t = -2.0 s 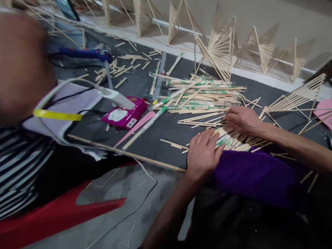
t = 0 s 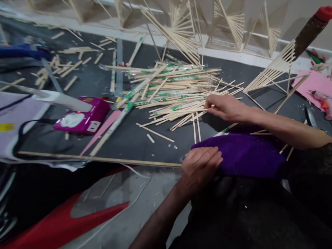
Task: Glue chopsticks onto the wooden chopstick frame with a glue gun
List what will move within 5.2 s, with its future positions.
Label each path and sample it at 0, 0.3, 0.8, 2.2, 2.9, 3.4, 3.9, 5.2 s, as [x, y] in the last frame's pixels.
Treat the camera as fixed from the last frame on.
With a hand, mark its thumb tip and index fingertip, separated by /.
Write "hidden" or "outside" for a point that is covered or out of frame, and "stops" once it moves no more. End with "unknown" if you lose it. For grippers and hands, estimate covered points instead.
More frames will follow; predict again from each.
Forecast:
bare wooden chopstick: hidden hidden hidden hidden [305, 76] [304, 68] [309, 53] [270, 79]
left hand: [220, 158]/[224, 155] [216, 148]/[217, 143] [215, 136]/[219, 131] [236, 85]/[234, 82] [326, 74]/[310, 81] [322, 55]/[303, 63] [314, 45]/[306, 53] [252, 90]/[264, 91]
right hand: [207, 111]/[207, 112] [231, 116]/[232, 118] [260, 122]/[258, 126] outside [312, 102]/[304, 102] [323, 87]/[315, 83] outside/[328, 63] [294, 64]/[294, 68]

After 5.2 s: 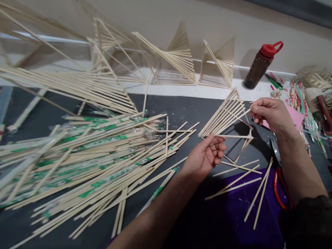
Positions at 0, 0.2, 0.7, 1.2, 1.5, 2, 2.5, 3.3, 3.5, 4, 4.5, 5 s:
left hand: [212, 135]/[223, 140] [214, 135]/[222, 141] [214, 136]/[220, 140] [214, 136]/[219, 141] [217, 136]/[219, 141] [218, 137]/[220, 142] [220, 136]/[222, 142] [220, 136]/[222, 143] [221, 137]/[222, 142] [220, 137]/[224, 144] [220, 138]/[224, 144] [222, 141]/[222, 148]
right hand: [250, 109]/[253, 111] [249, 109]/[251, 112] [250, 111]/[248, 112] [248, 112]/[244, 115] [247, 111]/[243, 114] [247, 111]/[242, 114] [247, 112]/[244, 115] [246, 112]/[242, 114] [246, 112]/[242, 114] [245, 112]/[243, 115] [245, 112]/[243, 114] [249, 113]/[248, 117]

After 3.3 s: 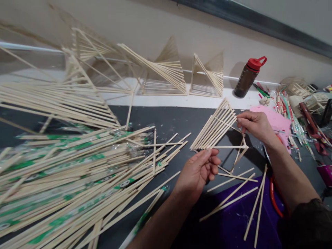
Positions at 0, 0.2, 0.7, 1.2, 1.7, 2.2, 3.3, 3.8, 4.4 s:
bare wooden chopstick: [220, 136] [219, 137] [220, 136] [220, 136] [222, 139] [249, 160] outside outside outside
left hand: [214, 147]/[216, 154] [215, 148]/[217, 153] [214, 149]/[219, 155] [213, 149]/[218, 155] [216, 153]/[216, 159] [225, 171]/[219, 163] outside outside outside
right hand: [238, 121]/[234, 123] [238, 121]/[234, 123] [237, 121]/[235, 123] [237, 121]/[236, 123] [242, 122]/[241, 125] [291, 162]/[289, 167] outside outside outside

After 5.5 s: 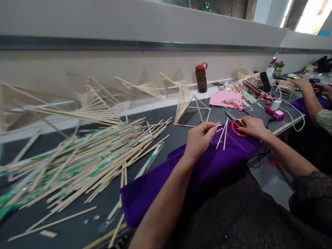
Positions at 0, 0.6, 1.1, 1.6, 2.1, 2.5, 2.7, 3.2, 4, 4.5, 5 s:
bare wooden chopstick: [214, 126] [206, 127] [197, 124] [202, 128] [204, 131] [206, 132] [206, 132] [205, 129] [208, 130] stops
red and yellow scissors: [236, 123] [248, 115] [231, 125] [224, 134] [223, 136] [224, 138] [224, 137] [222, 134] [224, 137] stops
left hand: [216, 129]/[218, 129] [211, 127]/[210, 126] [204, 122]/[202, 123] [206, 127]/[204, 127] [211, 128]/[208, 130] [212, 129]/[208, 133] [212, 129]/[209, 132] [208, 129]/[206, 130] [209, 130]/[211, 131] [208, 129]/[210, 134] [209, 131]/[211, 130]
right hand: [239, 128]/[243, 125] [249, 119]/[247, 112] [227, 135]/[225, 121] [223, 147]/[218, 128] [223, 150]/[217, 130] [221, 147]/[213, 132] [223, 141]/[214, 133] [221, 138]/[214, 129] [219, 150]/[213, 131] [218, 147]/[215, 133] [219, 150]/[216, 130]

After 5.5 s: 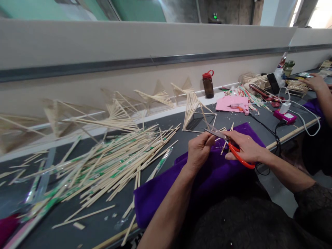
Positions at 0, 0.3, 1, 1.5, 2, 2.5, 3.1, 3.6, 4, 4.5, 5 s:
left hand: [214, 136]/[217, 139] [213, 136]/[215, 142] [212, 136]/[215, 137] [215, 138]/[215, 147] [215, 137]/[214, 147] [214, 137]/[214, 139] [216, 136]/[217, 144] [215, 138]/[215, 147] [215, 138]/[216, 141] [217, 137]/[215, 148] [217, 137]/[215, 149]
right hand: [224, 158]/[220, 136] [223, 154]/[220, 138] [224, 152]/[221, 136] [227, 158]/[222, 137] [228, 149]/[221, 139] [225, 148]/[221, 135] [226, 157]/[221, 136] [229, 148]/[223, 139] [228, 147]/[222, 138] [228, 158]/[224, 139] [231, 150]/[223, 141]

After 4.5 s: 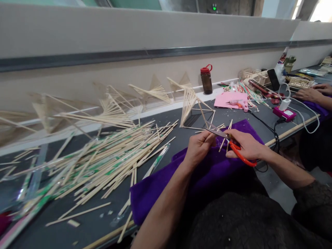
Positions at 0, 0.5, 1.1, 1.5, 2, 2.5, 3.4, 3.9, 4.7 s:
red and yellow scissors: [231, 142] [231, 142] [229, 141] [230, 141] [231, 142] [230, 140] [231, 141] [235, 138] [242, 128]
left hand: [215, 134]/[214, 146] [215, 134]/[213, 146] [213, 134]/[214, 140] [215, 134]/[216, 142] [214, 135]/[215, 144] [214, 135]/[215, 137] [215, 135]/[215, 144] [216, 133]/[216, 136] [213, 131]/[216, 126]
right hand: [226, 156]/[222, 136] [229, 147]/[221, 138] [225, 153]/[222, 134] [224, 154]/[221, 135] [228, 147]/[221, 138] [225, 148]/[223, 134] [230, 146]/[223, 136] [231, 141]/[227, 134] [242, 130]/[243, 121]

